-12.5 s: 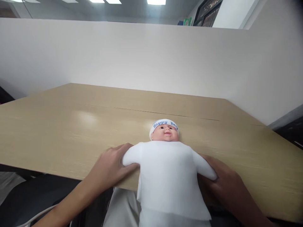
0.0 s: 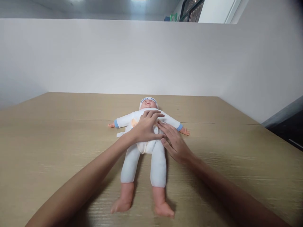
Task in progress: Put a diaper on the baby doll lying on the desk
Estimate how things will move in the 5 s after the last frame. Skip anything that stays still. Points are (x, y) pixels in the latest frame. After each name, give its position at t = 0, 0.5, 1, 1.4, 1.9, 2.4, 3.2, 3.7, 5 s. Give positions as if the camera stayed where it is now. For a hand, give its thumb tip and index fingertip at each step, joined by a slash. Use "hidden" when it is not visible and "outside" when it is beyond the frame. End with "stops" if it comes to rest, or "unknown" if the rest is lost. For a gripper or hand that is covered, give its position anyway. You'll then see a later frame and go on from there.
left hand: (164, 135)/(166, 118) (125, 132)/(122, 130) (122, 132)/(119, 131) (121, 128)/(120, 127) (131, 123)/(130, 120) (141, 121)/(140, 118) (140, 129)/(139, 124) (140, 131)/(139, 123) (146, 153)/(139, 158)
right hand: (162, 140)/(157, 125) (163, 142)/(157, 126) (130, 130)/(130, 120) (125, 131)/(125, 132) (128, 139)/(132, 134) (137, 128)/(137, 117) (137, 123)/(145, 127) (141, 124)/(146, 126) (154, 156)/(153, 160)

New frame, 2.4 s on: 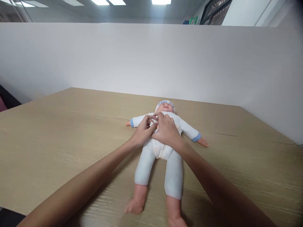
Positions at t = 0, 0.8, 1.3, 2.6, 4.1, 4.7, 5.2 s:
left hand: (158, 124)/(158, 120) (156, 132)/(156, 125) (156, 133)/(156, 125) (161, 157)/(153, 160) (158, 153)/(152, 149) (157, 145)/(154, 149) (156, 148)/(148, 141)
right hand: (152, 130)/(153, 118) (155, 124)/(163, 130) (159, 127)/(163, 129) (169, 161)/(168, 165) (171, 157)/(176, 153) (171, 153)/(175, 155) (172, 158)/(174, 156)

